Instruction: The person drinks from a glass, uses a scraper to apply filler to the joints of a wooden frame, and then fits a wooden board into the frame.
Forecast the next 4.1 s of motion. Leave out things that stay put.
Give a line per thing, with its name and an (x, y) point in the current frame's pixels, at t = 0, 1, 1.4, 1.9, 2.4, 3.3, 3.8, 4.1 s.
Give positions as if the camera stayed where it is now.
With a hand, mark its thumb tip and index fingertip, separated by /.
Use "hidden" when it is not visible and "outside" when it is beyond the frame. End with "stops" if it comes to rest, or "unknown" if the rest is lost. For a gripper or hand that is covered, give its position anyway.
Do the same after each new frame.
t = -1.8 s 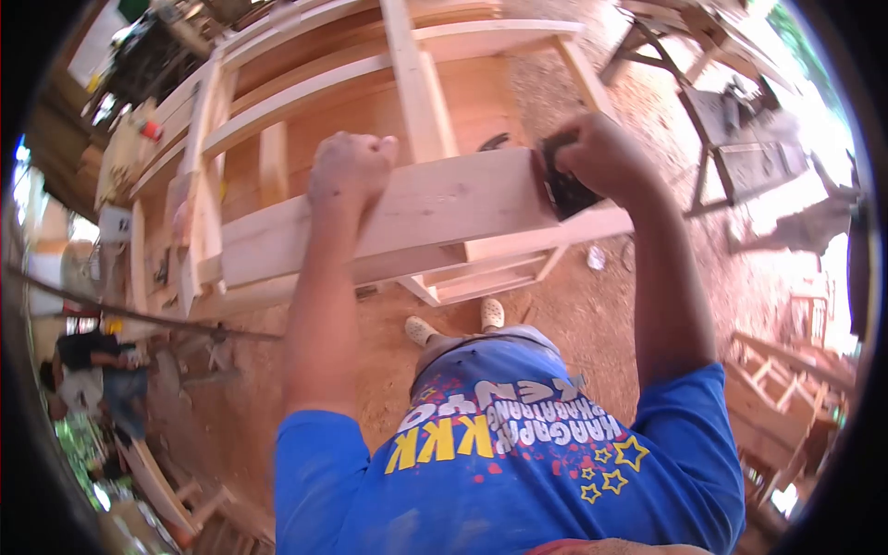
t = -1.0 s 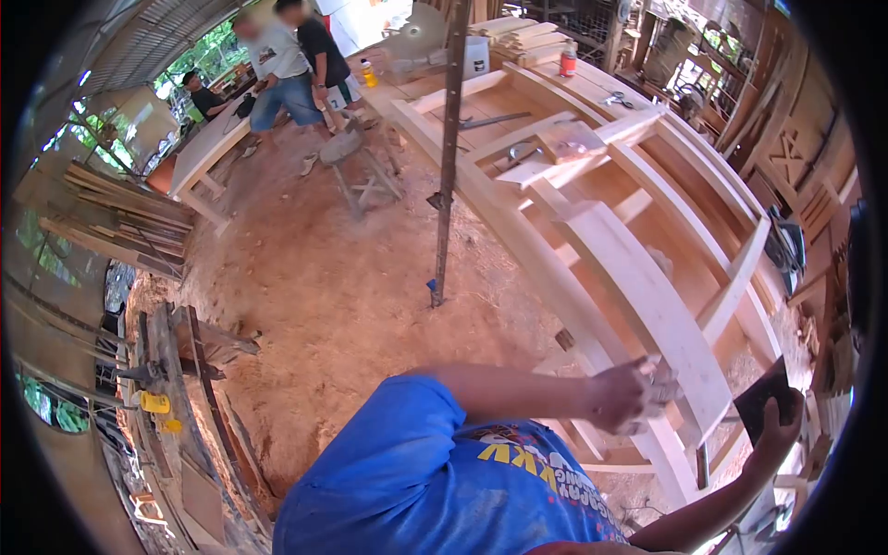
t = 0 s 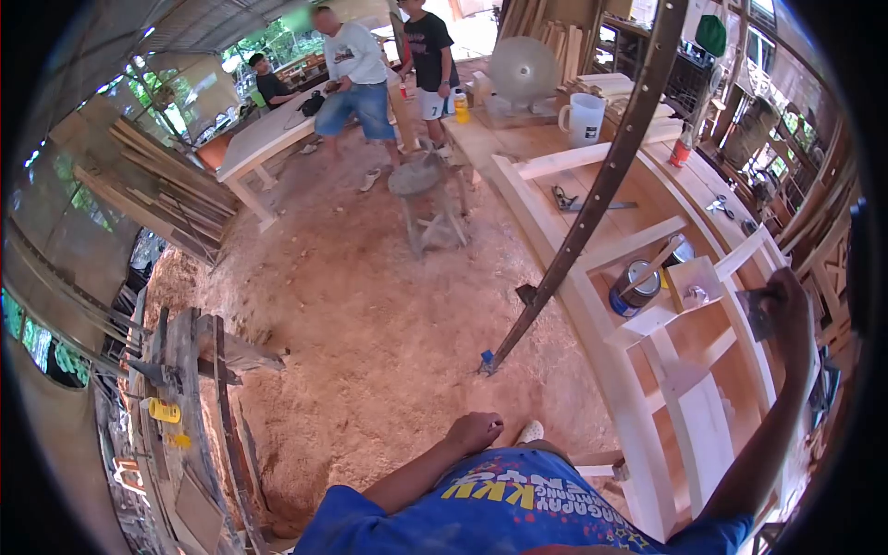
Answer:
dark flat scraper: (759, 314) (719, 266) (708, 255) (728, 280) (714, 204) (706, 223) (701, 225) (698, 230)
small wooden palette with pink filler: (694, 283) (694, 283) (694, 283) (703, 285) (699, 193) (679, 214) stops
left hand: (501, 427)/(498, 425) (469, 470)/(467, 473) (466, 468)/(470, 472) (460, 403)/(453, 403) (463, 395)/(461, 397) (474, 374)/(470, 375) (467, 374)/(463, 378) (470, 393)/(464, 395)
right hand: (771, 304)/(774, 290) (728, 269)/(715, 250) (706, 269)/(707, 257) (730, 272)/(727, 266) (719, 200)/(722, 201) (737, 217)/(745, 216) (704, 220)/(702, 225) (696, 236)/(698, 238)

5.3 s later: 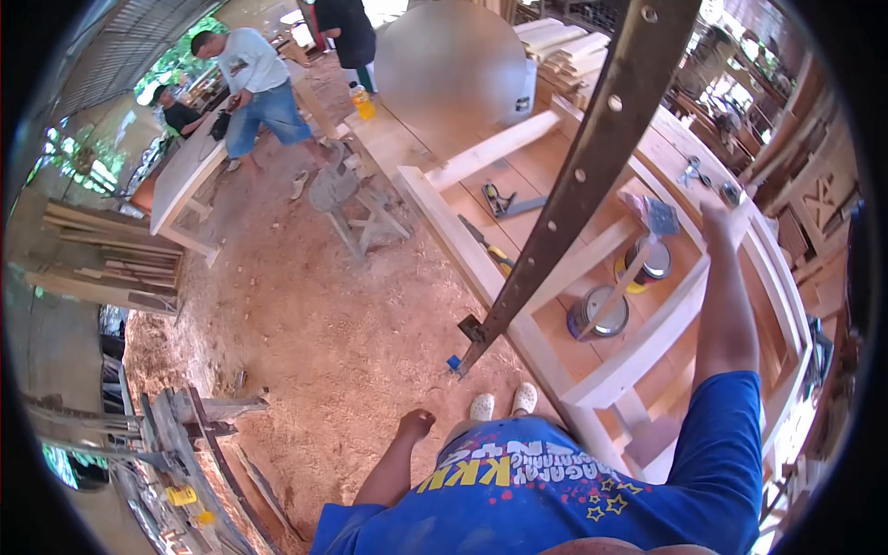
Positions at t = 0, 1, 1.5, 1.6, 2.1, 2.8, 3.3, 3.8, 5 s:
mitered wooden board: (656, 448) (656, 448) (677, 500) (673, 502) (604, 538) (622, 500) (629, 508) (633, 499) (619, 479)
left hand: (434, 417)/(432, 418) (598, 513)/(622, 502) (676, 507)/(699, 506) (672, 512)/(696, 511) (584, 525)/(625, 526) (609, 499)/(637, 486) (618, 487)/(638, 480) (620, 498)/(658, 490) (574, 413)/(576, 393)
right hand: (702, 195)/(709, 196) outside (663, 554)/(673, 525) (662, 554)/(672, 527) outside/(612, 553) (623, 552)/(622, 513) (631, 540)/(625, 511) (635, 527)/(629, 505) (625, 514)/(619, 511)

